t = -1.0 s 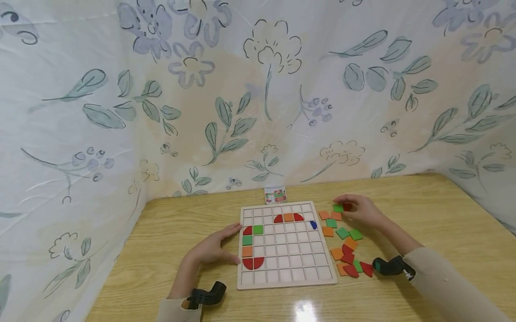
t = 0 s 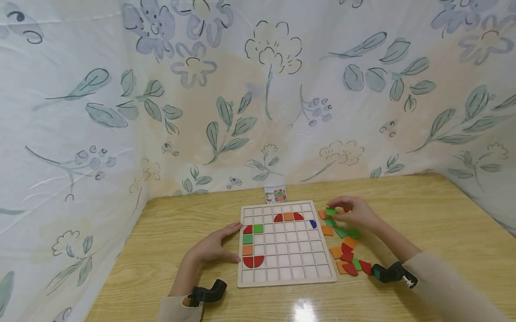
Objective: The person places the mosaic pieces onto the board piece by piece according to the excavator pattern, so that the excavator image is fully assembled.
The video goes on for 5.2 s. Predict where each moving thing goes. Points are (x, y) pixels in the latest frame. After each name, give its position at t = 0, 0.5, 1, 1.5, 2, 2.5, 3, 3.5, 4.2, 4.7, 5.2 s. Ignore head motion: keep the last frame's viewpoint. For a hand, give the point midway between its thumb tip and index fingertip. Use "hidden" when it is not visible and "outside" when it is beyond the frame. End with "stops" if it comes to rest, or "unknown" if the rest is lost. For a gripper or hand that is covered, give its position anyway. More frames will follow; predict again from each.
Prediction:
light green square tile: (331, 211) (299, 222) (280, 227) stops
right hand: (332, 211) (300, 223) (281, 227) (281, 228) (280, 229) (280, 228) (281, 228) (306, 214) (335, 214) (337, 213) (338, 209)

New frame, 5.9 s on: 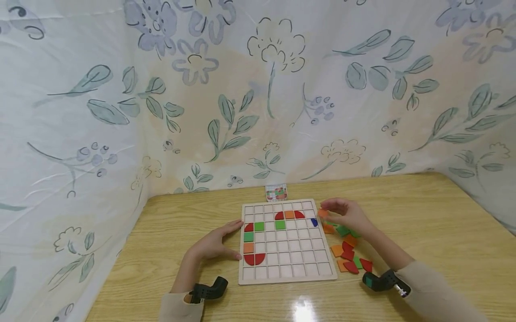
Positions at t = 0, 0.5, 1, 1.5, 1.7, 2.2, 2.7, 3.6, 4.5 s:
orange square tile: (323, 213) (289, 218) (273, 224) stops
right hand: (324, 212) (289, 217) (272, 225) (269, 228) (268, 229) (285, 218) (326, 218) (335, 219) (336, 216)

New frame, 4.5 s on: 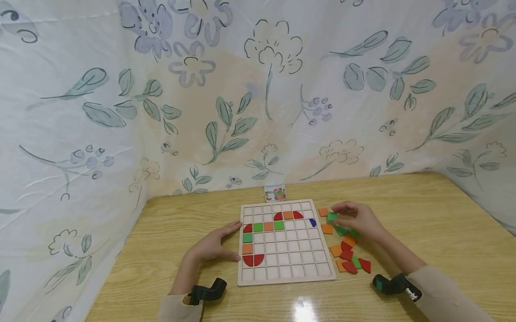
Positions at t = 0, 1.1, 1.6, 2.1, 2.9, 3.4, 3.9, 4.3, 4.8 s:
green square tile: (333, 216) (297, 222) (283, 233) stops
right hand: (335, 217) (299, 221) (284, 233) (280, 237) (289, 234) (323, 219) (350, 202) (348, 206) (347, 207)

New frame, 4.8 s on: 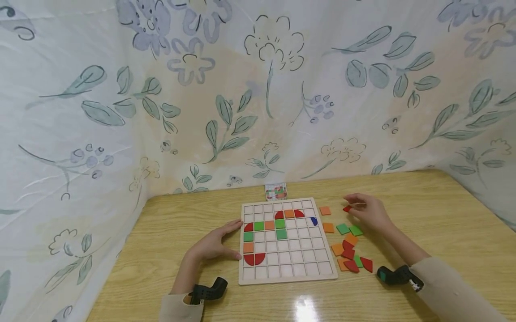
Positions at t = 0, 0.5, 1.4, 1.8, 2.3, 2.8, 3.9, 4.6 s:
red quarter-circle tile: (347, 208) (347, 210) (345, 213) (345, 213) (341, 210) (307, 217) (292, 224) (292, 224)
right hand: (349, 206) (345, 211) (346, 211) (347, 212) (342, 208) (308, 216) (292, 225) (300, 222)

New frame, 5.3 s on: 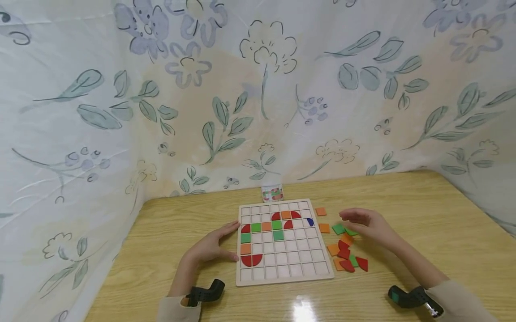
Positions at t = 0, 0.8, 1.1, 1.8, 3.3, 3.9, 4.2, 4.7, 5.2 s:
green square tile: (339, 229) (339, 228) (339, 227) (336, 220) (298, 222) stops
right hand: (344, 221) (340, 227) (339, 226) (337, 221) (298, 226) (297, 226) (297, 224) (316, 219) (345, 225)

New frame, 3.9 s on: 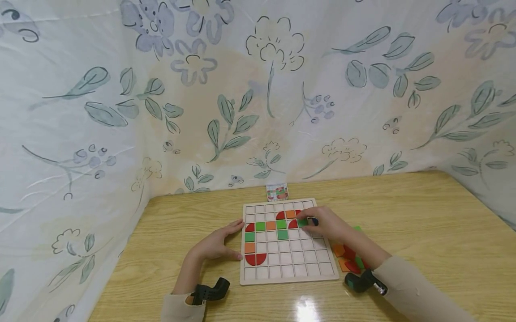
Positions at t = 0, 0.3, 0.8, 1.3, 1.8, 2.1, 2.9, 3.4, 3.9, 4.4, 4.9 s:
light green square tile: (358, 229) (358, 229) (358, 229) (358, 229) (358, 229) (358, 232) (361, 231) (357, 227) (332, 225) (310, 232) (306, 233)
right hand: (302, 226) (302, 224) (321, 220) (352, 225) (361, 229) (361, 231) (363, 230) (360, 226) (333, 223) (312, 231) (307, 233)

